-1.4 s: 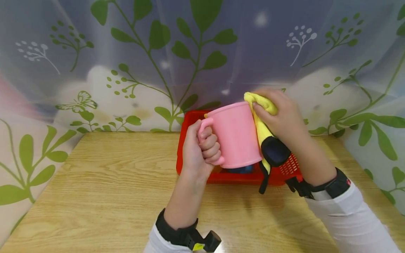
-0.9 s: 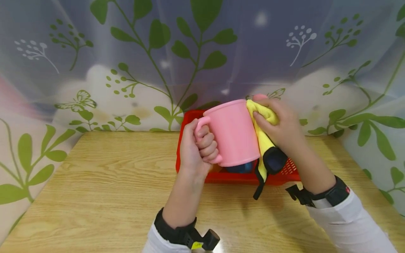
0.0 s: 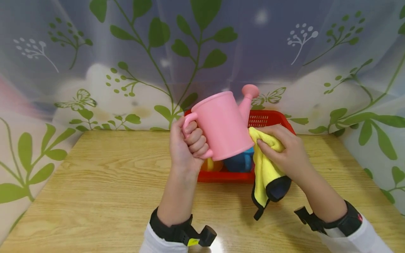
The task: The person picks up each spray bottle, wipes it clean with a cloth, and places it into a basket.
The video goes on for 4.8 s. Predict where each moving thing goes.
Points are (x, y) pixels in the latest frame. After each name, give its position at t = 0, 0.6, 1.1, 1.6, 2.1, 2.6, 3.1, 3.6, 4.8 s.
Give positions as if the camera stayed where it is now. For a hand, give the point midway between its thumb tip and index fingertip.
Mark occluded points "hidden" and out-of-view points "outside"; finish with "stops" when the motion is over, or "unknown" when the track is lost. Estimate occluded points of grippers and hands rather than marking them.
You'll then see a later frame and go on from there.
pink toy watering can: (223, 126) (232, 130) (237, 134) (239, 135) (231, 130) (225, 127) (227, 123) (224, 124) (222, 132)
yellow cloth with black trim: (268, 167) (266, 156) (270, 139) (273, 134) (265, 143) (269, 161) (288, 162) (291, 154) (311, 118)
left hand: (188, 126) (195, 127) (202, 129) (202, 129) (196, 128) (193, 127) (218, 137) (236, 149) (243, 153)
right hand: (254, 137) (256, 127) (259, 108) (263, 103) (253, 115) (254, 133) (272, 133) (279, 125) (244, 132)

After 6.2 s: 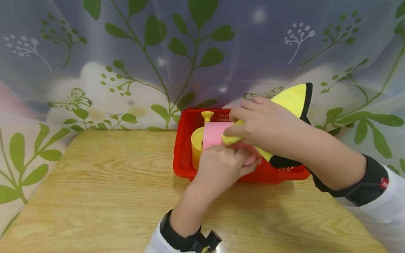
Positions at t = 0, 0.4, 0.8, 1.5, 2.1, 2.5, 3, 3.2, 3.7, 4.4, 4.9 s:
pink toy watering can: (221, 134) (229, 136) (230, 135) (233, 141) (235, 147) (235, 143) (236, 142) (236, 142) (238, 143) (240, 148) (241, 147)
yellow cloth with black trim: (290, 109) (322, 111) (322, 114) (286, 111) (267, 136) (286, 147) (308, 154) (313, 153) (295, 148) (266, 141) (270, 141)
left hand: (245, 158) (242, 158) (240, 159) (245, 163) (249, 166) (245, 164) (243, 163) (243, 164) (245, 166) (251, 170) (249, 169)
right hand: (236, 134) (259, 138) (258, 135) (230, 130) (218, 128) (235, 130) (260, 133) (264, 135) (247, 131) (221, 125) (226, 125)

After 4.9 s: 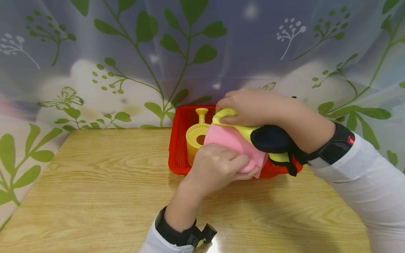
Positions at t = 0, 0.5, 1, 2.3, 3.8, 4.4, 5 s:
pink toy watering can: (235, 143) (233, 141) (231, 138) (240, 144) (236, 140) (241, 142) (244, 145)
yellow cloth with black trim: (263, 137) (286, 139) (304, 142) (268, 133) (309, 146) (305, 143) (286, 134)
left hand: (244, 165) (239, 162) (238, 161) (248, 168) (241, 164) (246, 167) (250, 170)
right hand: (220, 121) (237, 123) (253, 125) (222, 118) (259, 123) (256, 123) (237, 119)

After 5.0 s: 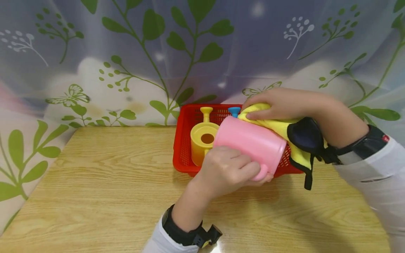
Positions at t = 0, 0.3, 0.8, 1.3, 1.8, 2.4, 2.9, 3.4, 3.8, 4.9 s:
pink toy watering can: (250, 144) (252, 144) (250, 144) (246, 141) (243, 137) (247, 140) (255, 146) (258, 148) (250, 144) (241, 139)
yellow cloth with black trim: (292, 134) (282, 128) (286, 130) (303, 141) (319, 145) (305, 143) (293, 135) (284, 128) (296, 135) (322, 149)
left hand: (255, 170) (256, 170) (255, 170) (249, 166) (245, 163) (252, 168) (258, 174) (260, 176) (252, 170) (243, 163)
right hand: (242, 118) (234, 115) (238, 117) (253, 122) (267, 124) (254, 125) (244, 122) (237, 118) (244, 123) (273, 130)

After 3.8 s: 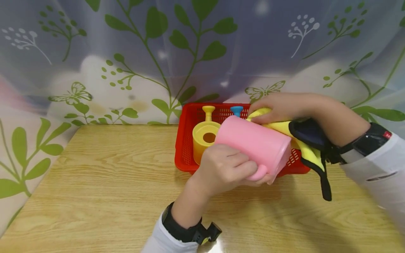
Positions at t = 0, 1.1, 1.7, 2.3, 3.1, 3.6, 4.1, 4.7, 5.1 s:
pink toy watering can: (253, 144) (244, 138) (246, 140) (243, 137) (268, 124) (292, 132) (285, 133) (275, 137) (272, 139)
yellow cloth with black trim: (300, 136) (326, 150) (308, 147) (324, 134) (350, 146) (353, 152) (342, 158) (337, 160) (328, 164)
left hand: (255, 170) (246, 163) (250, 166) (246, 159) (253, 133) (285, 145) (285, 153) (275, 159) (274, 158)
right hand: (247, 123) (276, 130) (257, 128) (285, 107) (324, 106) (324, 114) (314, 121) (310, 125) (303, 132)

